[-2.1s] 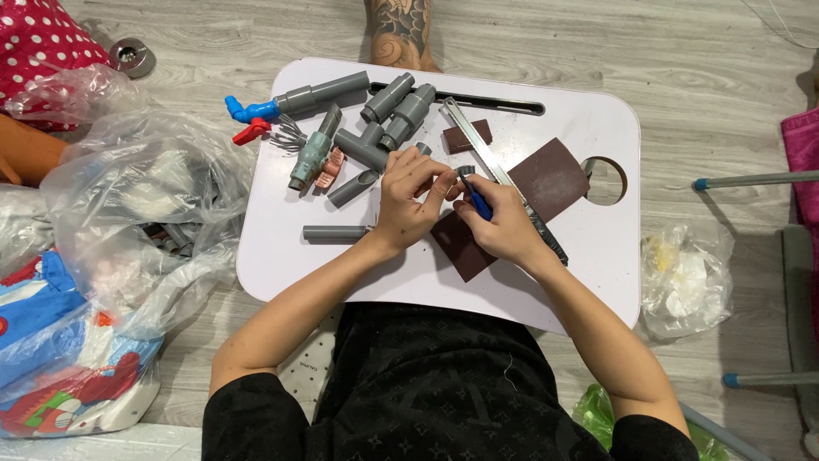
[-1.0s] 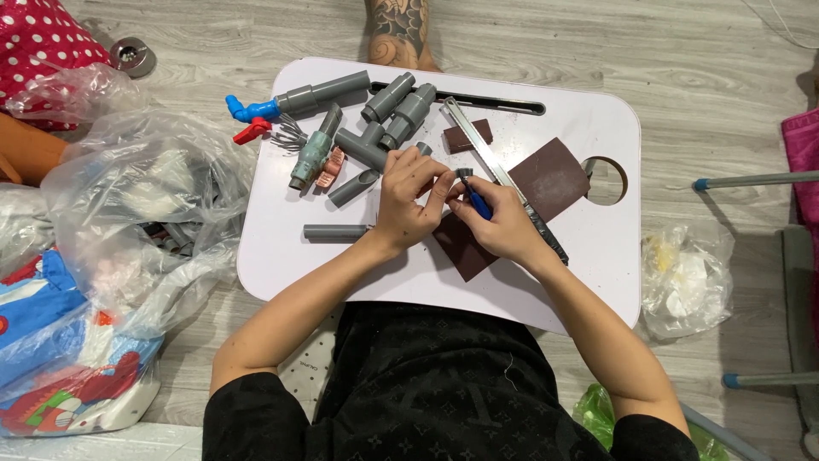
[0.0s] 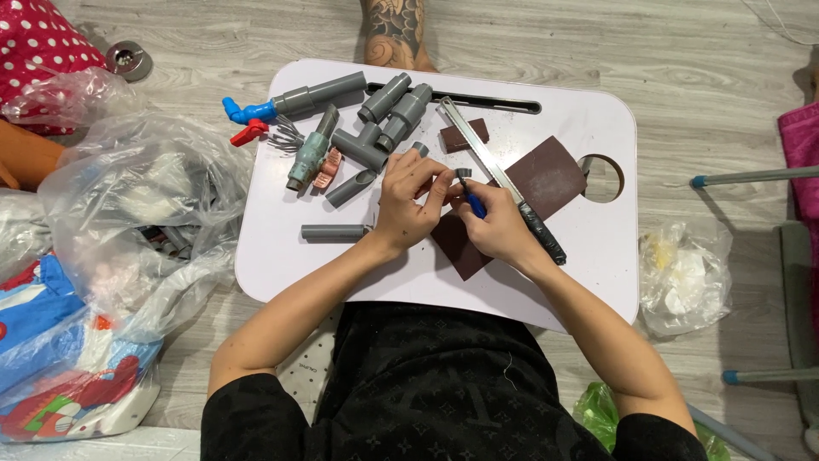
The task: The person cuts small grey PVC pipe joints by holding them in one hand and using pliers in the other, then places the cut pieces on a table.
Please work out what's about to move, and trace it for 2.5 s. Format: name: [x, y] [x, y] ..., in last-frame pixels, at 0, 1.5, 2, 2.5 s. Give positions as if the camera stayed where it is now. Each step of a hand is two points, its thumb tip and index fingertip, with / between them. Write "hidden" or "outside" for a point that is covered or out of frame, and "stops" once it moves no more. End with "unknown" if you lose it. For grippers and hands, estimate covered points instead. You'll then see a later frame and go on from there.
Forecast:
blue-handled pliers: [473, 201] [480, 162] [512, 169] [465, 194]
right hand: [461, 208]/[447, 198] [456, 197]/[456, 194] [486, 203]/[488, 200] [440, 226]/[438, 223]

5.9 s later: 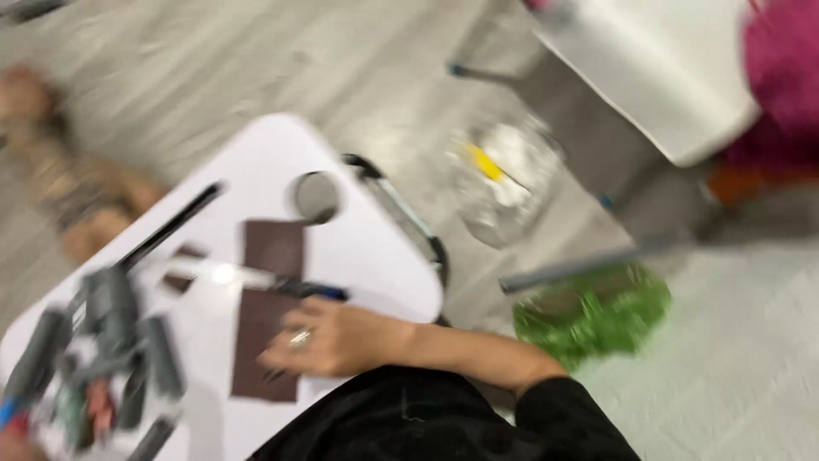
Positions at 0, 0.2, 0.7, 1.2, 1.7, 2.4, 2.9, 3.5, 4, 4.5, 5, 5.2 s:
blue-handled pliers: [282, 370] [332, 323] [329, 250] [355, 254] [343, 244] [262, 242] [236, 274] [236, 309] [252, 327] stops
small grey PVC piece: hidden hidden hidden [215, 252] [228, 235] [154, 235] [144, 267] [177, 296] [192, 312] [187, 329] stops
right hand: [286, 351]/[267, 351] [329, 315]/[310, 307] [312, 275]/[307, 259] [355, 237]/[327, 239] [348, 239]/[318, 219] [268, 246]/[230, 227] [218, 281]/[199, 261] [217, 316]/[202, 290] [233, 332]/[219, 307] [241, 325]/[227, 306] stops

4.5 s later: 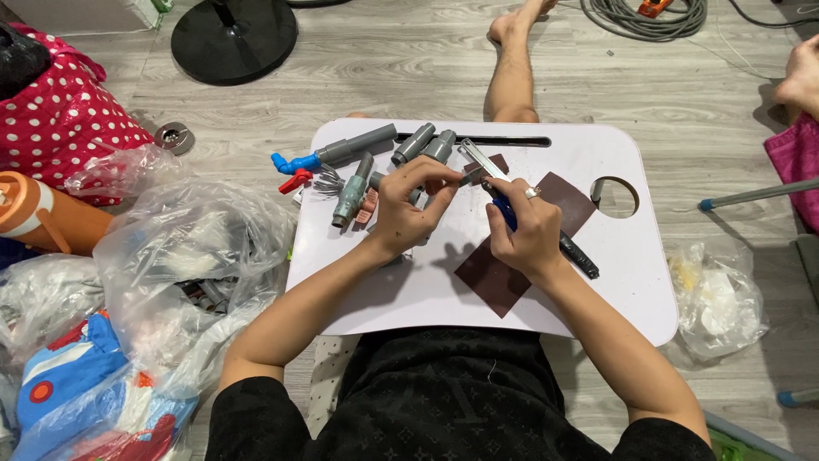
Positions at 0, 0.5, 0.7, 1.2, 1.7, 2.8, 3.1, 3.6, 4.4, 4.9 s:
small grey PVC piece: [472, 175] [474, 178] [474, 178] [474, 180] [474, 181] [470, 198] [474, 197] [476, 194] [480, 184] [481, 181]
left hand: [456, 179]/[464, 176] [457, 182]/[465, 181] [457, 183]/[465, 181] [455, 181]/[465, 177] [454, 182]/[465, 181] [469, 199]/[467, 197] [471, 198]/[471, 209] [471, 195]/[473, 204] [467, 191]/[473, 191] [468, 190]/[466, 184]
right hand: [490, 203]/[486, 182] [491, 202]/[486, 182] [490, 203]/[485, 182] [494, 198]/[488, 181] [494, 201]/[487, 183] [478, 205]/[471, 211] [483, 202]/[475, 214] [482, 203]/[480, 212] [482, 197]/[486, 208] [488, 197]/[486, 193]

